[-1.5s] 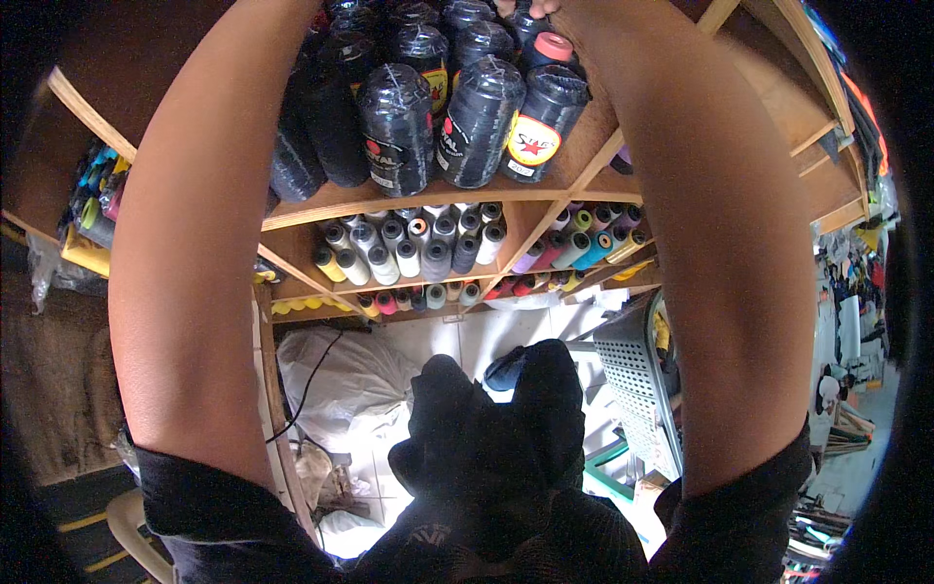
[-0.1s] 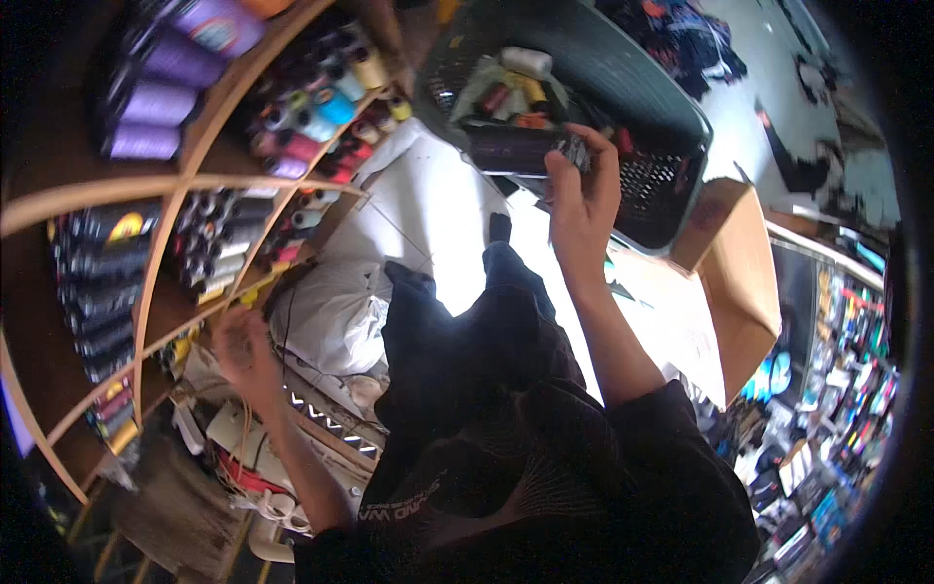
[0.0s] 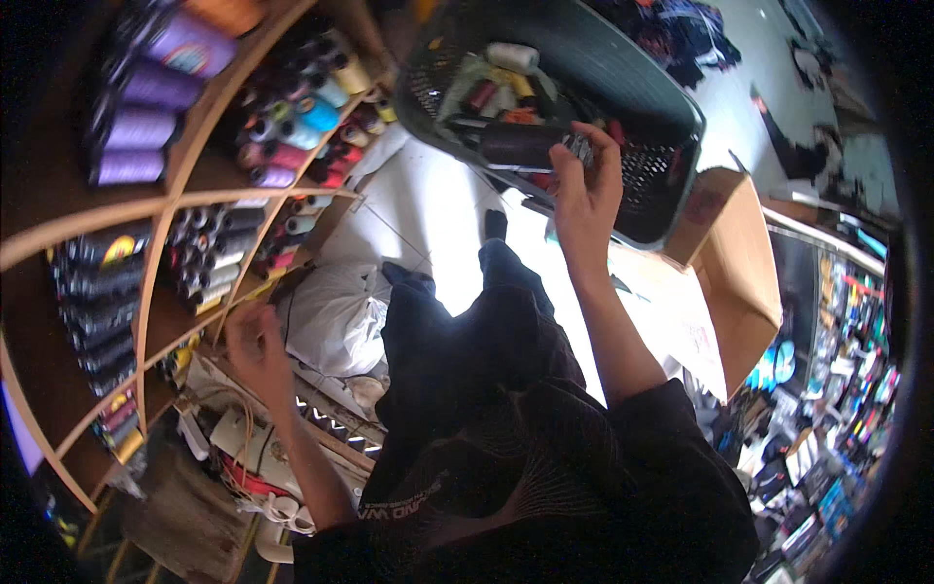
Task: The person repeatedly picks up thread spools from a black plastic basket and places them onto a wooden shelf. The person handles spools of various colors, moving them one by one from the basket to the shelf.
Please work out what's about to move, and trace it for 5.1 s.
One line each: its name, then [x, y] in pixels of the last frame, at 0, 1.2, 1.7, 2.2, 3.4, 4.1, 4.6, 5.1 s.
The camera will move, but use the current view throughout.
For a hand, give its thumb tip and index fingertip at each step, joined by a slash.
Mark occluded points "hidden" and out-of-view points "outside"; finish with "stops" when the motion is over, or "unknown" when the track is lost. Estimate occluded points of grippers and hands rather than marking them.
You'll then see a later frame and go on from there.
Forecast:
black wrapped thread spool: [534, 147] [561, 131] [553, 99] [553, 99] [553, 99] [553, 99] hidden hidden
bright red thread spool: hidden [591, 188] [591, 188] [591, 188] [570, 168] [592, 116] [359, 151] [172, 256]
large pink thread spool: hidden [562, 193] [566, 191] [570, 189] [595, 186] [570, 152] [343, 286] [143, 452]
black wrapped thread spool: hidden [467, 151] [472, 156] [481, 159] [516, 121] [474, 116] hidden hidden
left hand: [275, 311]/[263, 298] [446, 160]/[447, 142] [454, 158]/[452, 143] [463, 158]/[459, 145] [518, 114]/[501, 115] [543, 179]/[541, 134] [387, 286]/[350, 248] [145, 421]/[130, 407]
right hand: [559, 146]/[577, 130] [585, 149]/[584, 154] [552, 215]/[545, 198] [520, 193]/[537, 195] [584, 151]/[578, 172] [619, 104]/[576, 121] [368, 152]/[347, 179] [178, 315]/[159, 281]

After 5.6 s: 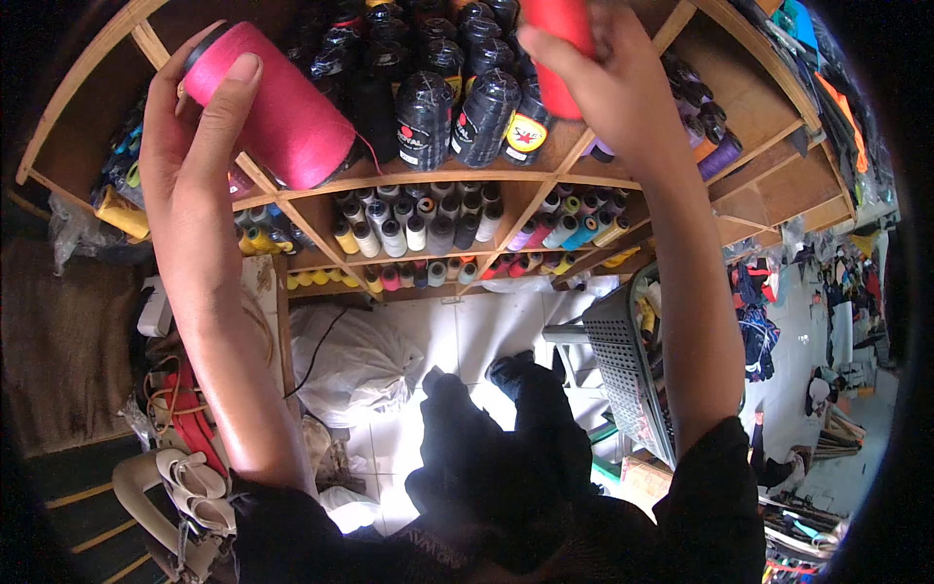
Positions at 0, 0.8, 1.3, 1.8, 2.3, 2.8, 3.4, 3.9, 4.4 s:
bright red thread spool: [559, 51] [527, 14] hidden hidden hidden hidden hidden hidden hidden
large pink thread spool: [273, 105] [189, 147] [203, 141] [170, 181] [194, 123] [275, 51] [303, 33] [328, 23] [345, 36]
left hand: [250, 63]/[225, 43] [173, 133]/[133, 102] [194, 135]/[143, 110] [169, 177]/[106, 156] [195, 135]/[139, 88] [259, 22]/outside [278, 1]/outside outside [349, 12]/outside
right hand: [537, 29]/[556, 13] outside [508, 15]/outside [565, 67]/[581, 84] [438, 6]/[427, 12] [353, 34]/[339, 26] outside outside [579, 5]/[574, 9]

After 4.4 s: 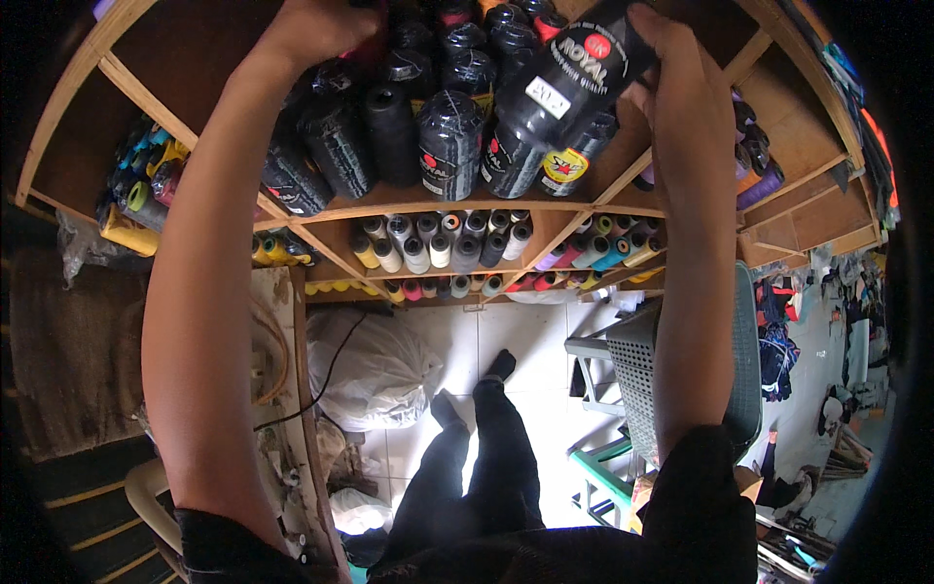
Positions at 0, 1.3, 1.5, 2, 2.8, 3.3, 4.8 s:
red thread spool: hidden [649, 444] [649, 444] [649, 444] [633, 438] [694, 415] hidden
black Royal thread spool: [579, 70] [686, 434] [673, 396] [673, 396] [673, 396] hidden hidden
left hand: [368, 15]/outside [612, 420]/[627, 415] [650, 422]/[663, 417] [606, 363]/[613, 347] [611, 395]/[607, 379] [695, 400]/[683, 394] [465, 31]/[462, 7]
right hand: [641, 22]/[629, 24] [692, 437]/[700, 442] [669, 437]/[670, 441] [658, 417]/[667, 419] [630, 441]/[626, 448] [685, 406]/[687, 392] [599, 7]/outside

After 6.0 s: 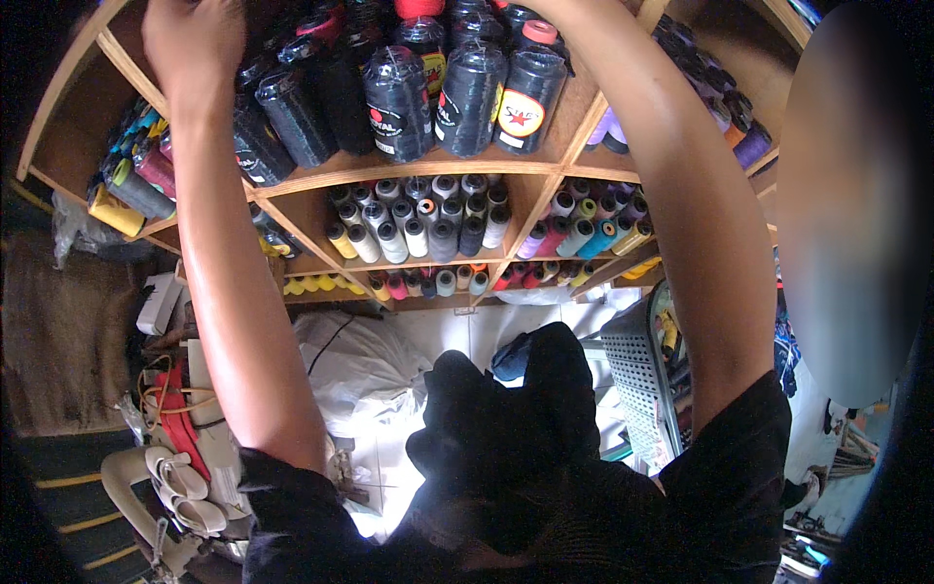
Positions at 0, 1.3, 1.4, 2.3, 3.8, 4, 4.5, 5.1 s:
black spool with yellow Star label: hidden hidden outside [671, 416] [646, 401] [641, 421] [552, 408] [295, 371]
black spool with yellow Star label: hidden hidden [504, 11] [694, 426] [653, 383] [653, 398] [577, 360] [313, 282]
slim pink thread spool: [699, 410] [699, 410] [699, 410] [699, 410] [690, 414] [705, 417] [726, 354] hidden
left hand: outside outside outside [681, 434]/[669, 396] [659, 362]/[649, 368] [655, 379]/[646, 384] [556, 354]/[563, 356] [260, 330]/[298, 299]
right hand: outside outside outside [699, 413]/[714, 384] [677, 411]/[670, 429] [697, 416]/[696, 438] [728, 366]/[734, 364] outside

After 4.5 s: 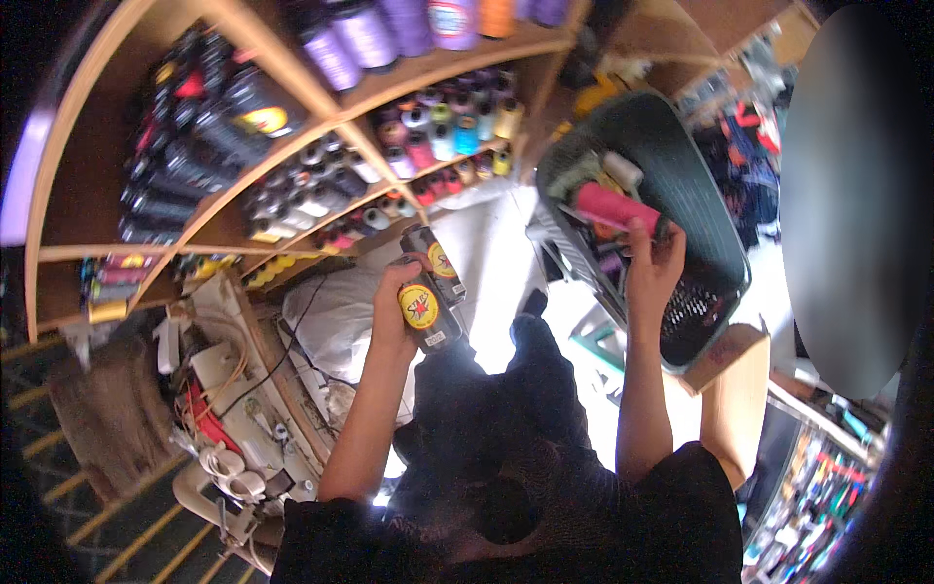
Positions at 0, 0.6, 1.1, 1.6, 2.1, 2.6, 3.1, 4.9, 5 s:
black spool with yellow Star label: [425, 311] [220, 351] [199, 361] [203, 371] [214, 366] [421, 358] [583, 272] hidden hidden
black spool with yellow Star label: [435, 263] [206, 297] [181, 312] [181, 328] [205, 309] [468, 316] [646, 277] hidden hidden
left hand: [407, 265]/[423, 263] [191, 338]/[209, 309] [171, 355]/[182, 322] [170, 367]/[177, 334] [181, 365]/[202, 329] [398, 328]/[432, 323] [601, 227]/[593, 236] [617, 233]/[604, 208] [619, 244]/[609, 215]
right hand: [631, 222]/[646, 217] [188, 52]/[174, 36] [251, 17]/[259, 19] [238, 15]/[251, 15] [176, 224]/[183, 197] [464, 288]/[463, 296] [652, 265]/[656, 270] [629, 270]/[635, 264] [635, 262]/[641, 255]

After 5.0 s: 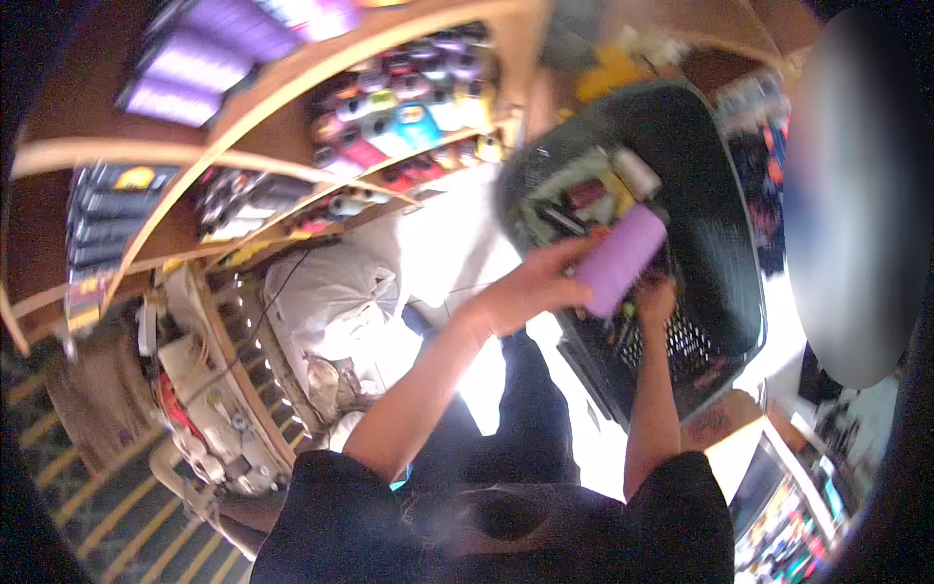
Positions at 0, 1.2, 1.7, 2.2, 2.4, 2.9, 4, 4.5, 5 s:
light purple thread spool: [620, 260] [56, 329] [49, 364] [40, 350] [44, 316] [46, 303] hidden [80, 202] hidden
left hand: [591, 298]/[594, 246] [61, 341]/[39, 335] [46, 365]/[27, 377] unknown

